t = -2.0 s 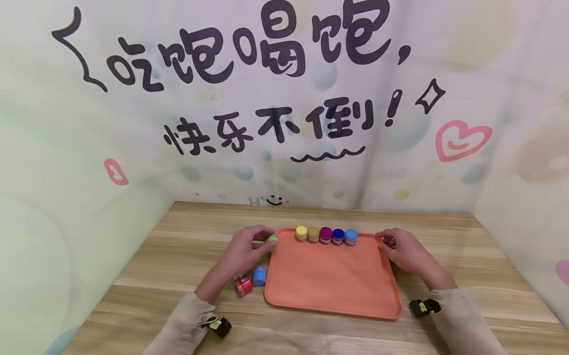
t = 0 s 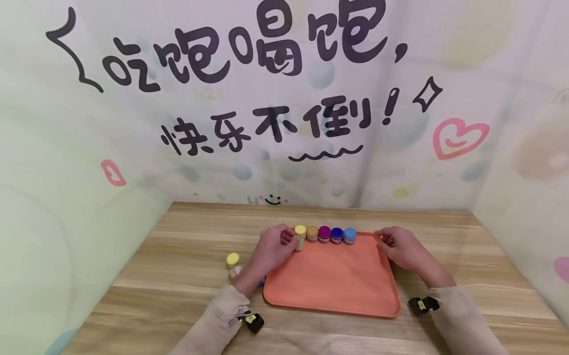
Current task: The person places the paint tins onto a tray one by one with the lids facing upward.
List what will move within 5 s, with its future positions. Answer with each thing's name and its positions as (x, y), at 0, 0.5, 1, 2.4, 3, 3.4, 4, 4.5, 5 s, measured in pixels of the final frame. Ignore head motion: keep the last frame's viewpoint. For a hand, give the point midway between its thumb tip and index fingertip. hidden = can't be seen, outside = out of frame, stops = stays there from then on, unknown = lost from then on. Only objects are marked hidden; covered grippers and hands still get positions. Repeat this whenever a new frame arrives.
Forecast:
light blue-lidded paint tin: (262, 282) (262, 282) (262, 282) (258, 275) (260, 268) (260, 264) (270, 254) (287, 247) (304, 241)
left hand: (297, 237) (296, 238) (294, 238) (265, 272) (265, 270) (265, 266) (274, 258) (292, 251) (308, 241)

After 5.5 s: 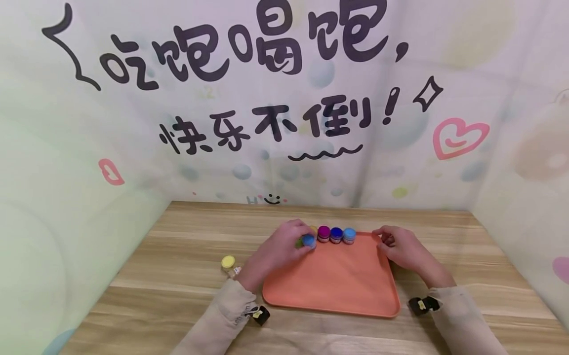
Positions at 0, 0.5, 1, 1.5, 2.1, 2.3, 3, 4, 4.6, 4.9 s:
yellow-lidded paint tin: (229, 263) (229, 263) (229, 263) (229, 263) (229, 263) (229, 263) (229, 263) (236, 255) (254, 252) (269, 247)
left hand: (314, 242) (313, 244) (314, 242) (298, 243) (267, 249) (257, 254) (241, 261) (242, 255) (259, 254) (273, 249)

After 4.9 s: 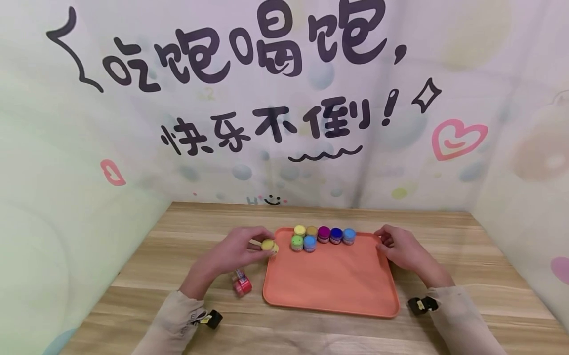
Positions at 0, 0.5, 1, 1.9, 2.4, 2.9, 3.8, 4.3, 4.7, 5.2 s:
yellow-lidded paint tin: (269, 247) (290, 243) (307, 240) (323, 240) stops
left hand: (274, 249) (292, 245) (310, 241) (326, 243) (325, 247) (324, 246) (281, 252) (262, 262) (252, 266) (248, 270)

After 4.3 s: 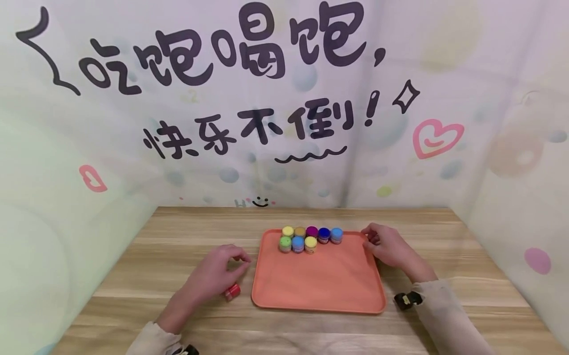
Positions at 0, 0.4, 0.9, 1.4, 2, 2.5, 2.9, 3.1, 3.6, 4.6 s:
ochre-lidded paint tin: hidden hidden (226, 273) (228, 275) (231, 269) (249, 256) (269, 247) (282, 243) (307, 240) (324, 241)
left hand: (250, 265) (240, 269) (236, 273) (233, 278) (235, 272) (255, 257) (276, 247) (288, 244) (312, 239) (329, 241)

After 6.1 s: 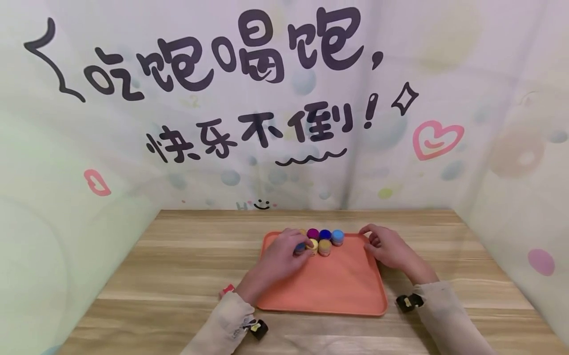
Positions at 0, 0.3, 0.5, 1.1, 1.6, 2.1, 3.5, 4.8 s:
red-lidded paint tin: (228, 291) hidden hidden hidden (229, 293) (234, 290) (306, 264) (342, 242)
left hand: (312, 250) (299, 254) (287, 258) (258, 272) (244, 287) (241, 289) (308, 267) (343, 243)

